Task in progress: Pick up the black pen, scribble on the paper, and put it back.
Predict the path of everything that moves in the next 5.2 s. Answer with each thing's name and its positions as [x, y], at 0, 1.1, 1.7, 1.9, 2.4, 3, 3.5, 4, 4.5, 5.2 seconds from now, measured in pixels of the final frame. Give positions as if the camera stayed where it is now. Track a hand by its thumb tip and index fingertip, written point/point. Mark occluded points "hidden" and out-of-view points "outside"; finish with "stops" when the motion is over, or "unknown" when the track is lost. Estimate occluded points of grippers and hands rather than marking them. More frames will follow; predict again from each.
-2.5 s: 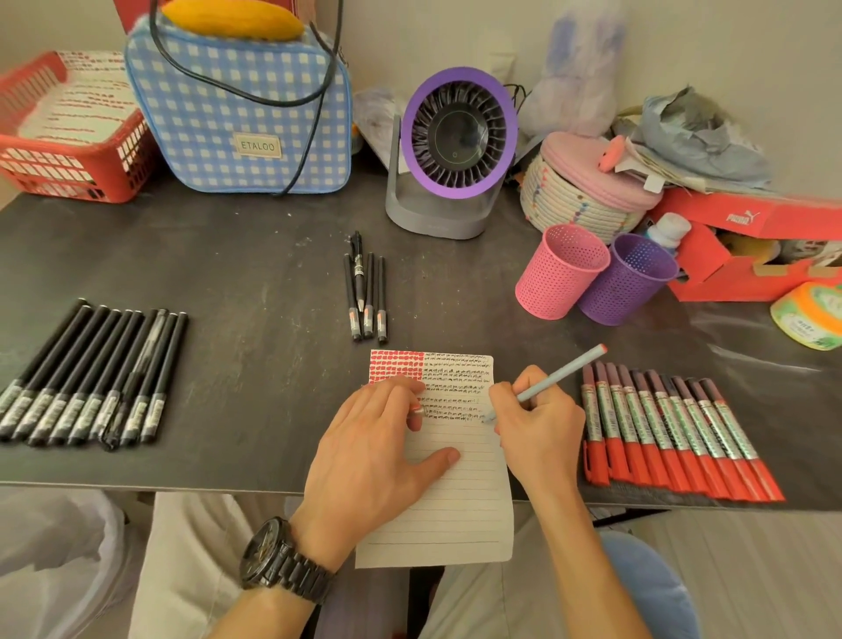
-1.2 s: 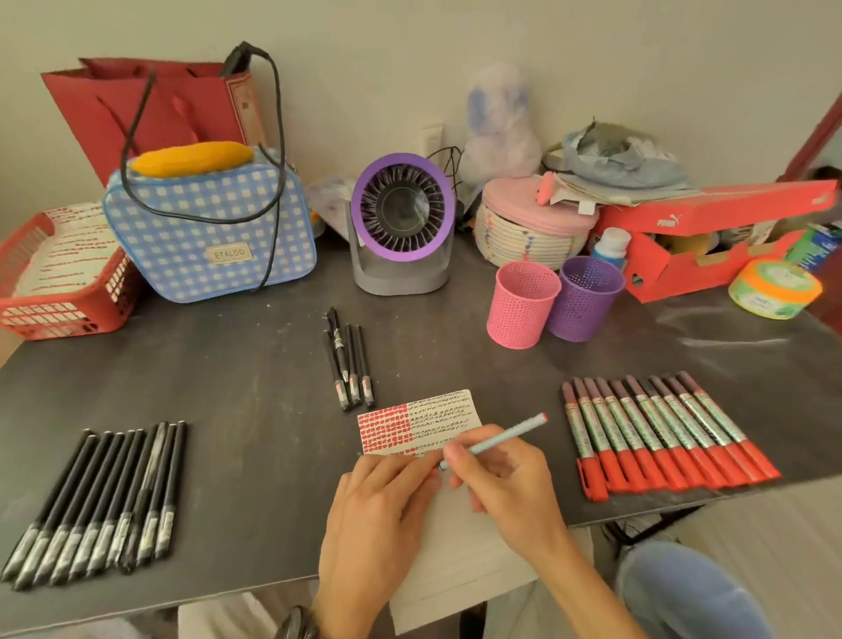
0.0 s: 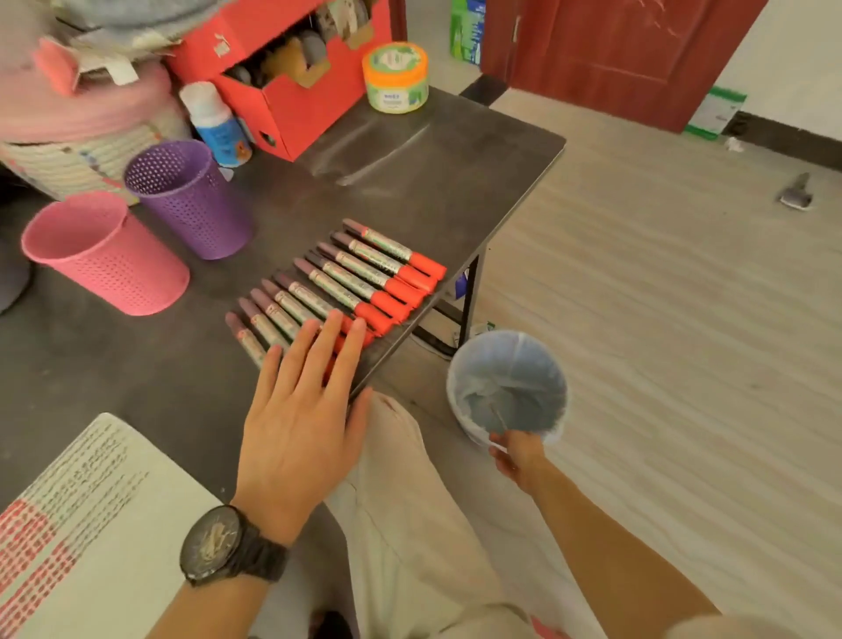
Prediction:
light blue pen: [500, 422] [467, 409] hidden hidden hidden hidden hidden hidden hidden hidden
black capped pen: outside outside outside outside outside [119, 560] [126, 435] [159, 400] [153, 407] [155, 395]
left hand: [362, 389]/[348, 322] [327, 403]/[315, 340] outside outside outside outside outside [72, 590]/[3, 627] [72, 589]/outside [66, 591]/outside
right hand: [504, 436]/[499, 432] [485, 427]/[482, 411] [121, 540]/[98, 524] [141, 526]/[141, 489] [119, 536]/[127, 486] [4, 604]/outside outside/[66, 467] [106, 440]/[134, 462] [108, 438]/[131, 463] [98, 413]/[135, 440]

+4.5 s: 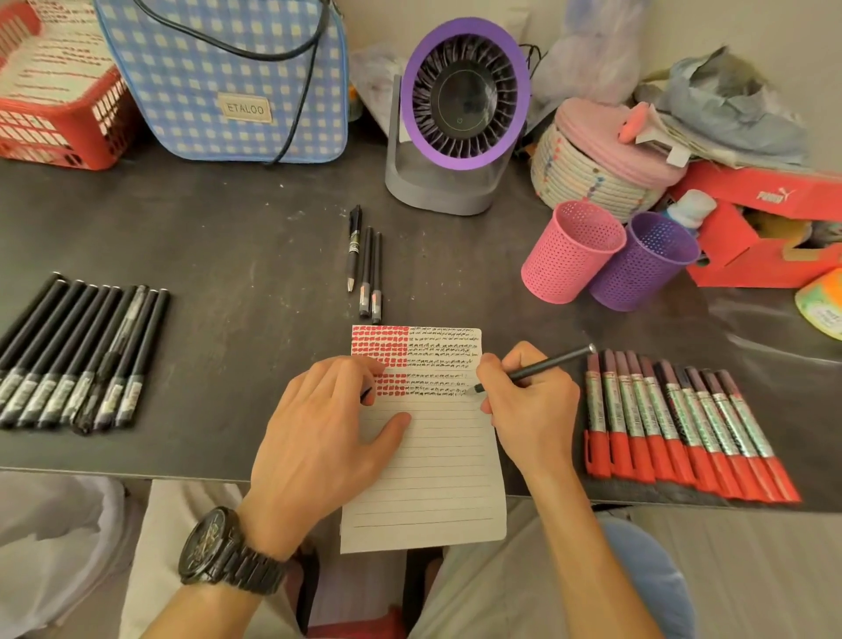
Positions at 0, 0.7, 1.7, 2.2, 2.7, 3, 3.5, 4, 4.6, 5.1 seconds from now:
black capped pen: [533, 369] [557, 371] [431, 385] [377, 363] [180, 329] [177, 333] [165, 330] [169, 354] stops
black capped pen: [378, 278] [378, 278] [378, 278] [378, 278] [378, 278] [378, 263] [385, 251] [468, 367] [517, 468] [560, 392]
left hand: [407, 417]/[366, 407] [408, 416]/[372, 406] [387, 408]/[388, 381] [347, 389]/[348, 374] [177, 376]/[168, 353] [174, 377]/[157, 352] [178, 388]/[162, 364] [372, 396]/[385, 364] [484, 479]/[400, 511] [412, 418]/[369, 432]
right hand: [488, 356]/[493, 387] [510, 342]/[515, 380] [396, 385]/[387, 375] [370, 373]/[371, 373] [366, 281]/[379, 289] [382, 294]/[392, 311] [394, 277]/[407, 295] [419, 391]/[420, 374] [507, 461]/[463, 460] [517, 369]/[511, 383]

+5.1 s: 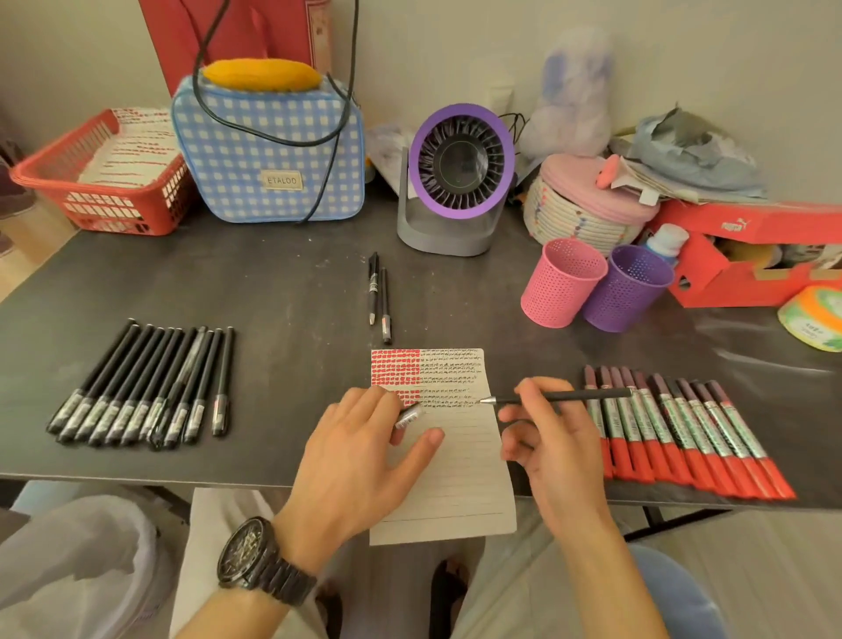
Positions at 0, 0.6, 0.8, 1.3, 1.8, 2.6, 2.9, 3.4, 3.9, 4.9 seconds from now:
black capped pen: [556, 397] [531, 373] [530, 371] [526, 371] [530, 371] [513, 375] [478, 378] [452, 391] [415, 377] [220, 367]
left hand: [431, 423]/[394, 438] [407, 423]/[384, 388] [409, 422]/[383, 391] [404, 424]/[382, 388] [406, 423]/[380, 385] [376, 392]/[386, 400] [390, 404]/[392, 389] [396, 412]/[400, 390] [393, 414]/[398, 396] [230, 416]/[234, 379]
right hand: [517, 377]/[514, 390] [499, 374]/[507, 399] [498, 372]/[505, 396] [496, 373]/[505, 396] [499, 374]/[506, 395] [508, 367]/[490, 376] [486, 363]/[462, 380] [440, 384]/[428, 398] [423, 393]/[415, 388] [382, 401]/[385, 385]

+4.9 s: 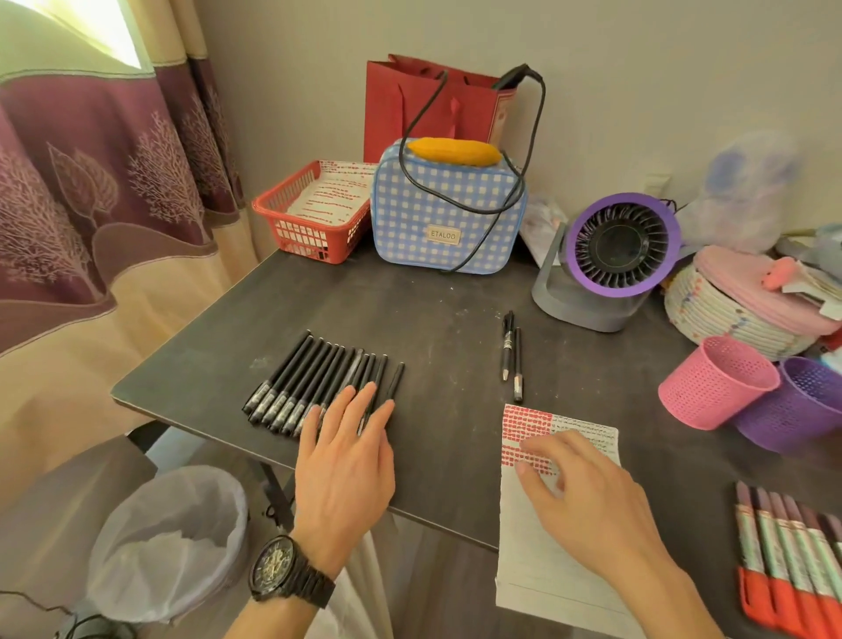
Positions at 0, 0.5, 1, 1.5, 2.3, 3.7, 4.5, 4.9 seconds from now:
black capped pen: [517, 365] [519, 355] [555, 367] [659, 529] [711, 487] [723, 489] [615, 488] [612, 484]
left hand: [378, 436]/[384, 403] [372, 437]/[377, 402] [387, 444]/[388, 404] [614, 532]/[582, 538] [563, 497]/[530, 462] [568, 494]/[534, 459] [554, 480]/[561, 467] [560, 490]/[564, 475]
right hand: [518, 460]/[518, 445] [518, 375]/[530, 373] [550, 378]/[547, 387] [634, 512]/[592, 513] [659, 440]/[656, 469] [673, 446]/[672, 484] [588, 469]/[582, 481] [572, 478]/[568, 470]

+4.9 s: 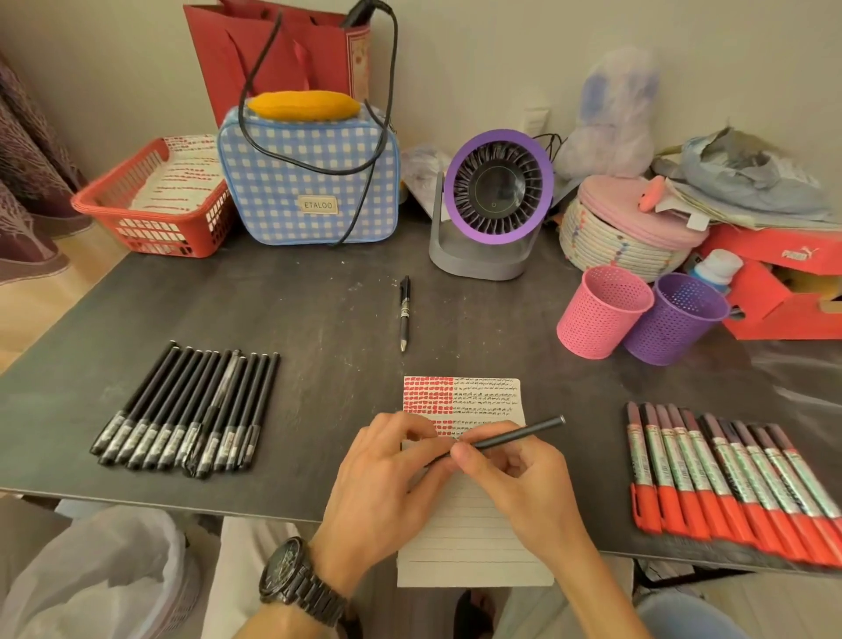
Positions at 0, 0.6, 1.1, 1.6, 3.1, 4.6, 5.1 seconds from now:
black capped pen: [500, 440] [288, 398] [269, 387] [279, 398] stops
black retractable pen with silver band: [404, 312] [404, 312] [402, 310] [419, 326] [608, 431] [553, 450] [681, 532]
left hand: [454, 456]/[461, 439] [273, 428]/[269, 417] [266, 431]/[276, 410] [298, 426]/[293, 393] [472, 446]/[456, 404] [499, 453]/[511, 436] [613, 481]/[638, 476]
right hand: [458, 445]/[458, 435] [454, 372]/[455, 368] [389, 321]/[423, 321] [427, 342]/[408, 357] [553, 406]/[564, 438] [711, 457]/[556, 434] [800, 580]/[701, 533]

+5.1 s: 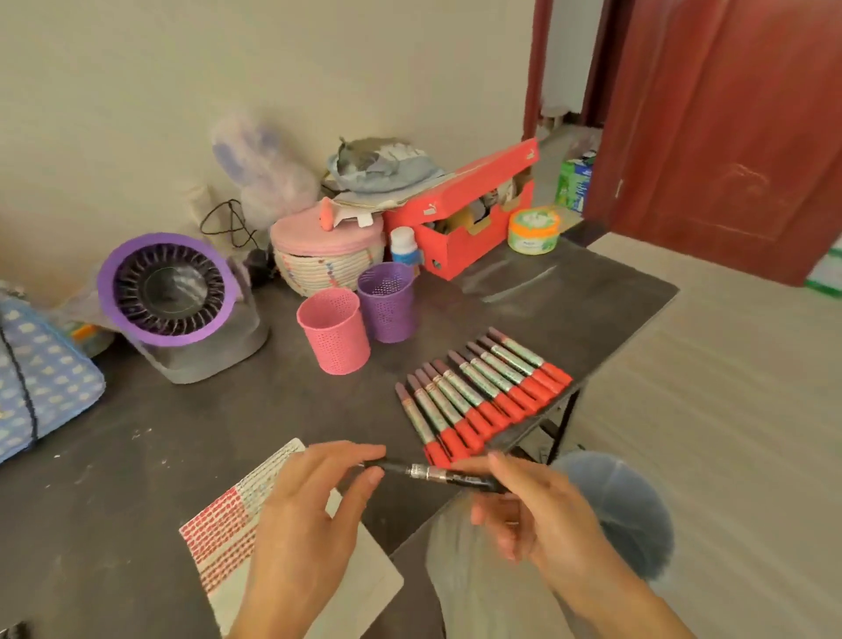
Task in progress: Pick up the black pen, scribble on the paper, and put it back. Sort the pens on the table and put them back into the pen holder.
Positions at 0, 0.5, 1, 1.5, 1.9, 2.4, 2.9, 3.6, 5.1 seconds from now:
black retractable pen with silver band: [434, 474] [638, 544] [586, 556] [581, 555] hidden hidden hidden hidden hidden
bunch of red markers: [449, 412] [449, 412] [449, 412] [449, 412] [449, 412] [448, 411] [444, 416] [359, 379] [340, 393]
bunch of red markers: [514, 373] [514, 373] [514, 373] [514, 373] [514, 373] [508, 374] [493, 386] [455, 351] [441, 376]
left hand: [378, 475]/[388, 458] [514, 444]/[504, 391] [510, 437]/[501, 393] [516, 433]/[502, 390] [429, 403]/[389, 376] [462, 386]/[398, 402] [453, 389]/[405, 384] [384, 370]/[366, 353] [358, 367]/[343, 367]
right hand: [495, 450]/[449, 461] [639, 561]/[625, 561] [590, 562]/[583, 562] [583, 567]/[580, 559] [620, 440]/[613, 438] [481, 369]/[520, 336] [462, 389]/[488, 355] [435, 357]/[432, 343] [405, 381]/[406, 362]

